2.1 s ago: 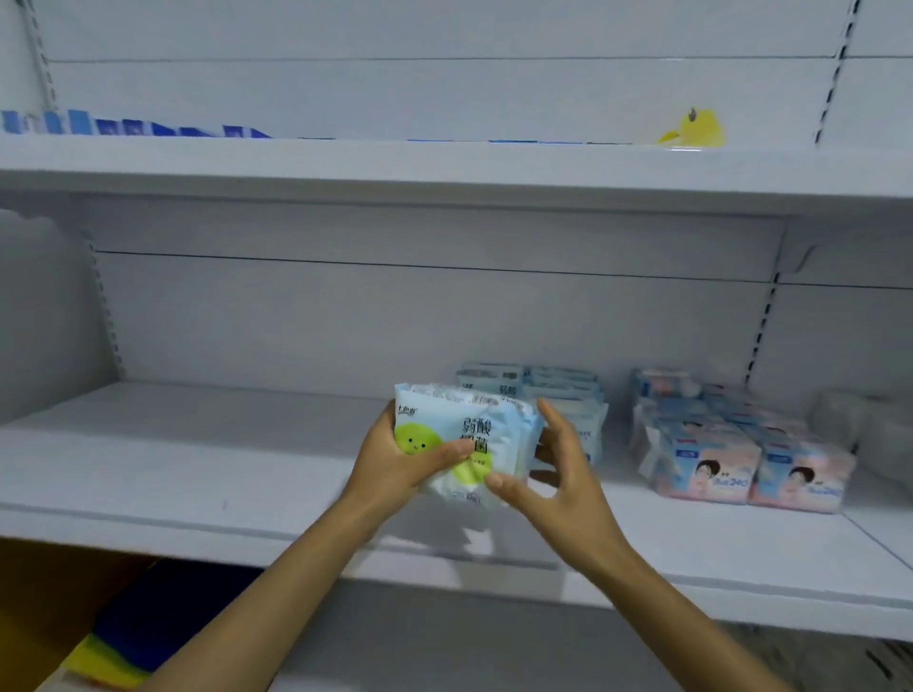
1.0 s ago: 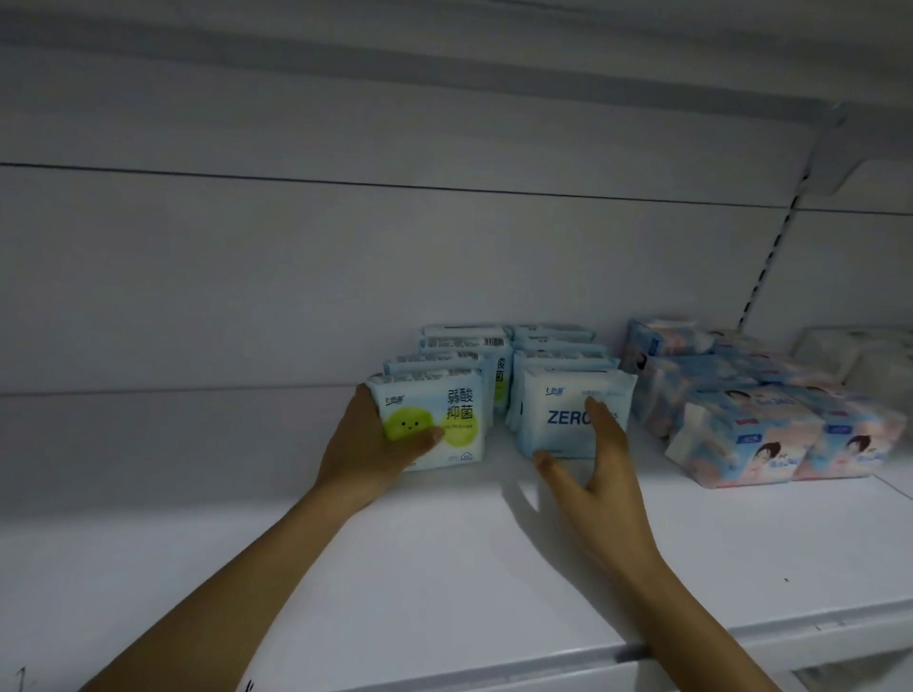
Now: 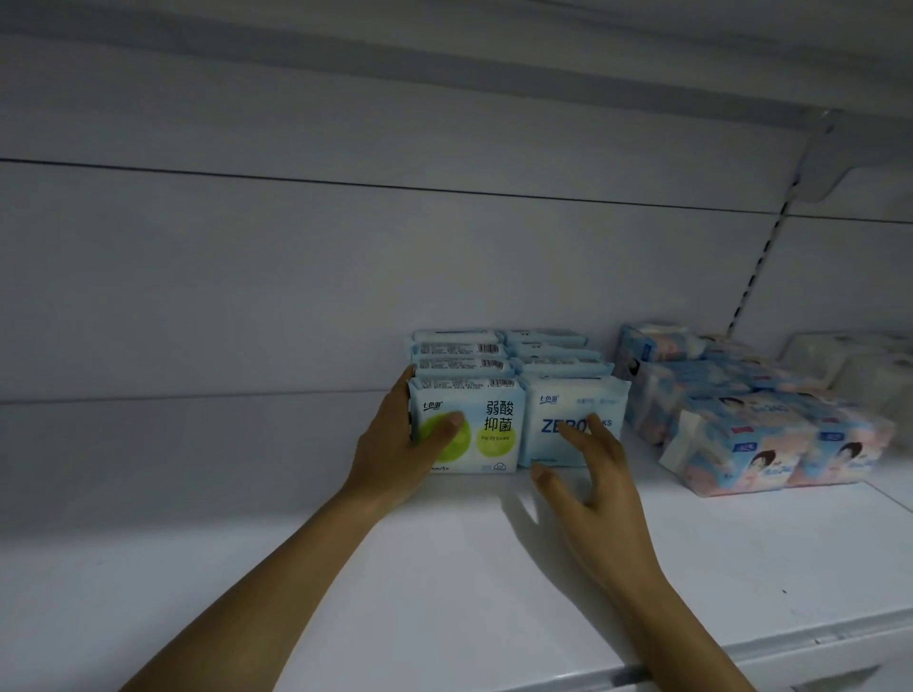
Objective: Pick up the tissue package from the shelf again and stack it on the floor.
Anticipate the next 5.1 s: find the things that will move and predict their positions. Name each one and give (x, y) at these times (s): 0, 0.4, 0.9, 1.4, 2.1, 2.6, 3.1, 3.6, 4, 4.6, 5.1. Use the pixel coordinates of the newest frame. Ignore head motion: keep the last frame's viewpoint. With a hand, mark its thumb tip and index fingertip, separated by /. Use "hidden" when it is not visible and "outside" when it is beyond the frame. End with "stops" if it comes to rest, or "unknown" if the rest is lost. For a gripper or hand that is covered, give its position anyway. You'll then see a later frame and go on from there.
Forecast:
pair of light blue tissue packs: (466, 419) (465, 422) (470, 389) stops
left hand: (463, 417)/(446, 371) (455, 426)/(406, 376) outside unknown
right hand: (540, 464)/(554, 420) (542, 466)/(552, 427) (464, 672)/(442, 614) unknown

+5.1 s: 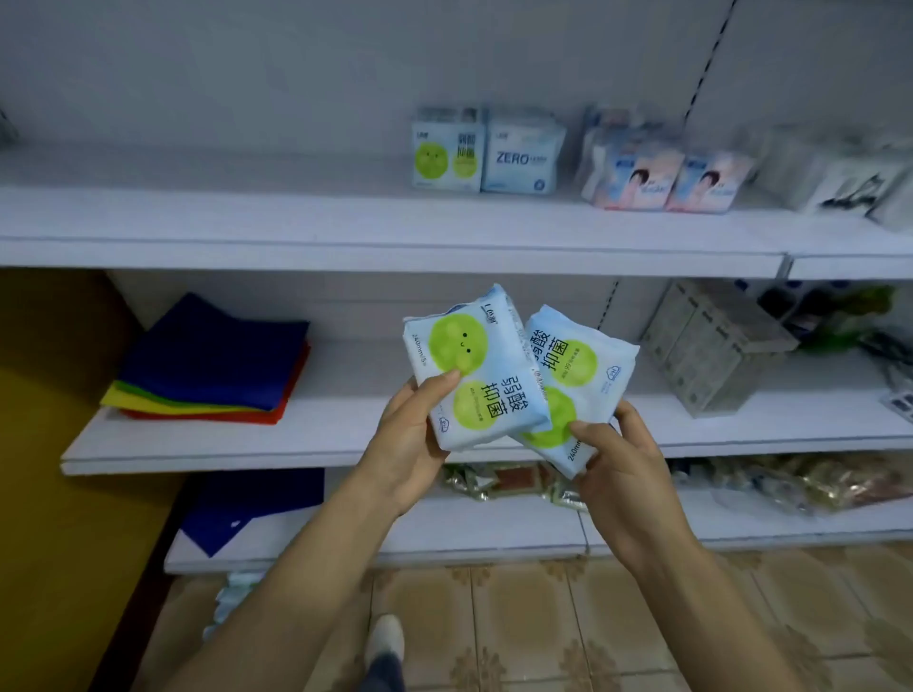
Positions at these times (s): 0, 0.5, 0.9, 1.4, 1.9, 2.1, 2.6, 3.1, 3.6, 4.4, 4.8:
light blue tissue pack with green circles: (475, 368) (434, 150) (448, 164) (451, 155) (454, 169) stops
light blue tissue pack with green circles: (573, 388) (544, 210) (526, 176) (522, 171) (525, 173) (531, 171) stops
left hand: (468, 378)/(471, 361) (433, 150)/(416, 130) (459, 166)/(417, 99) (464, 169)/(421, 99) (462, 178)/(407, 112) (463, 176)/(399, 112) (365, 232)/(290, 173) (167, 472)/(87, 440) (82, 584)/(45, 599) (253, 635)/(249, 647) (291, 626)/(295, 640)
right hand: (568, 429)/(572, 394) (552, 223)/(568, 195) (534, 175)/(537, 147) (505, 182)/(515, 146) (503, 185)/(513, 141) (505, 189)/(511, 139) (401, 214)/(397, 165) (222, 424)/(188, 380) (200, 547)/(218, 523) (276, 606)/(281, 597) unknown

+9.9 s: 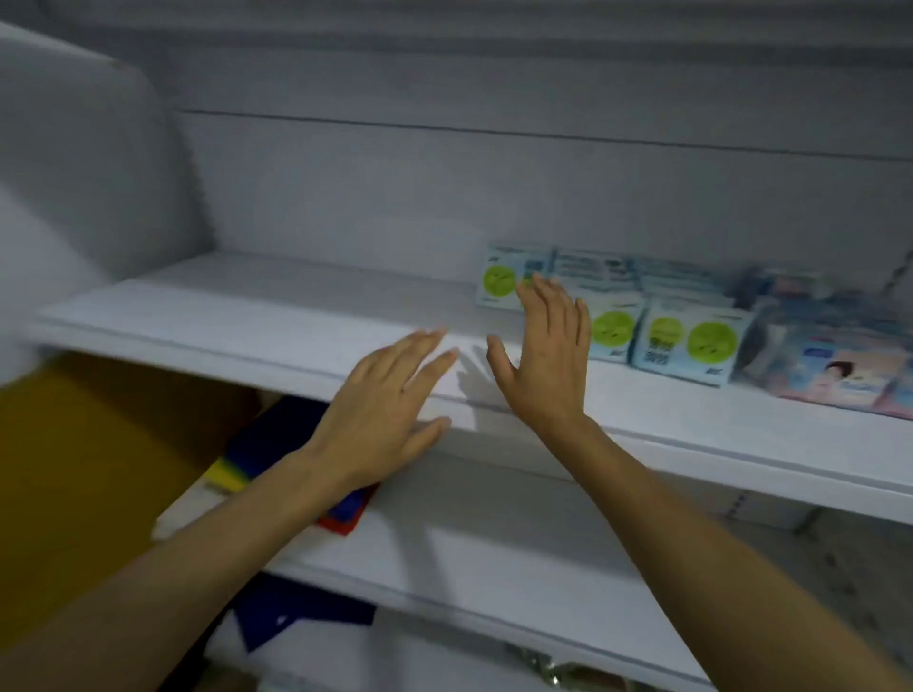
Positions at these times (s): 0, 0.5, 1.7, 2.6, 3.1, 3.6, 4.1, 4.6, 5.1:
pair of light blue ZERO tissue packs: outside outside outside outside (202, 593) (306, 519) (596, 612) (554, 390) (498, 297)
left hand: (442, 431)/(442, 362) outside outside outside (191, 575)/(222, 580) (289, 537)/(331, 505) (544, 690)/(591, 567) (550, 439)/(501, 339) (507, 296)/(491, 280)
right hand: (489, 344)/(514, 297) outside/(313, 683) outside outside (242, 578)/(231, 593) (256, 575)/(355, 529) outside/(682, 586) (574, 491)/(625, 420) (560, 305)/(590, 271)

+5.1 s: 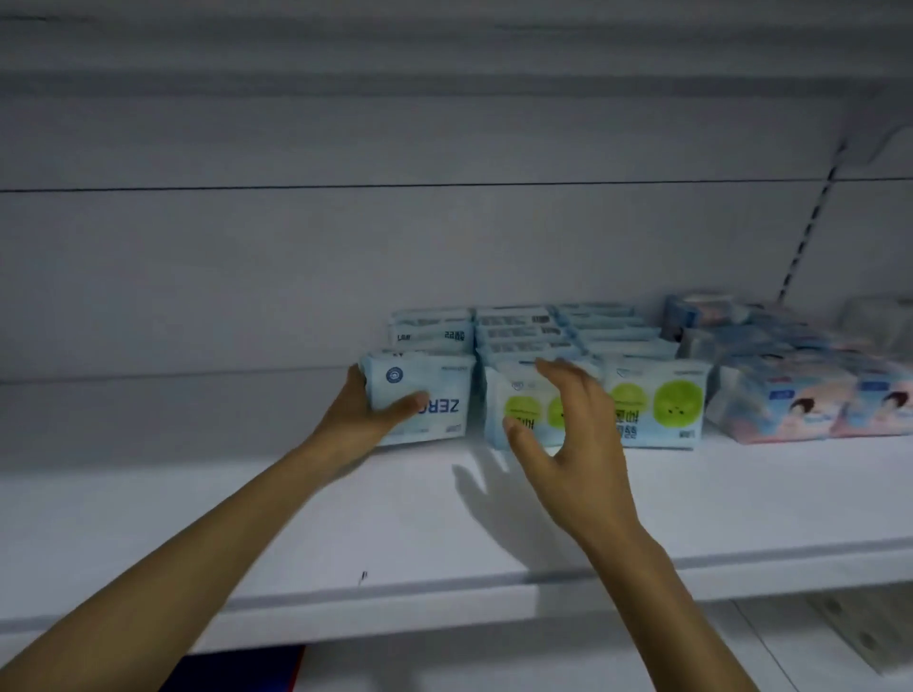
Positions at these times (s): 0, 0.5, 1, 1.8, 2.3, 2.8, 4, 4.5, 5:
pair of light blue ZERO tissue packs: (419, 397) (442, 389) (436, 382) (428, 349) stops
left hand: (433, 400)/(404, 372) (431, 368)/(432, 358) (439, 374)/(408, 353) outside outside outside outside outside outside
right hand: (512, 415)/(536, 360) (495, 408)/(521, 355) (494, 414)/(518, 362) outside outside outside outside outside outside

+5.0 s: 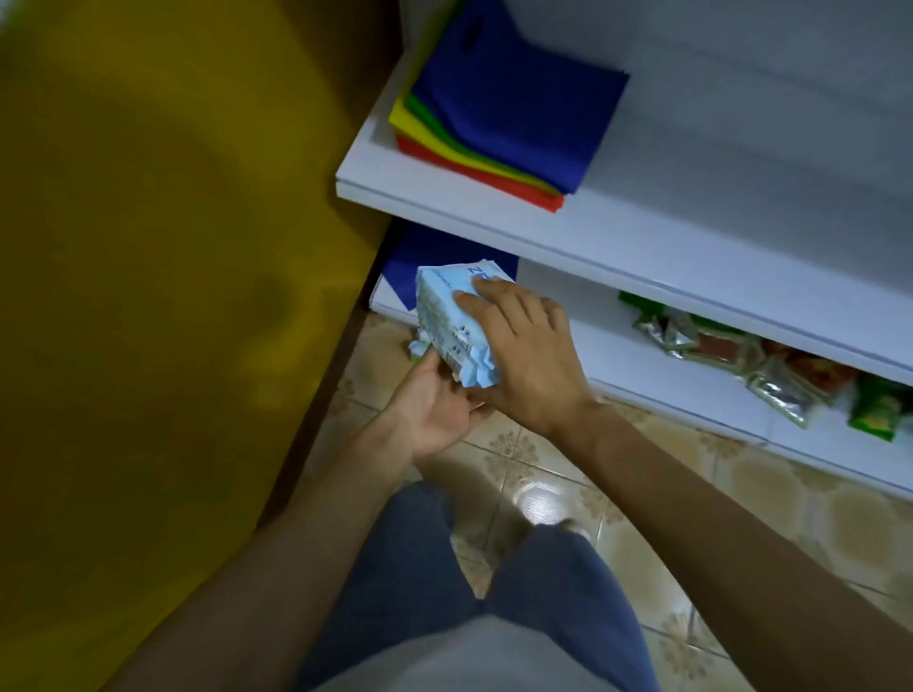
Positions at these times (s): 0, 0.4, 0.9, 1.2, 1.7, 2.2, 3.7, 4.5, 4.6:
light blue tissue pack with green circles: (449, 331) (856, 502) outside outside outside outside outside hidden hidden
light blue tissue pack with green circles: (482, 290) (707, 343) outside outside outside outside outside hidden hidden
left hand: (461, 364)/(482, 350) (685, 416)/(676, 446) outside outside outside outside outside (456, 363)/(415, 304) (415, 355)/(379, 306)
right hand: (463, 384)/(462, 297) (865, 489)/(822, 430) outside outside outside outside outside (560, 403)/(560, 354) (522, 396)/(524, 355)

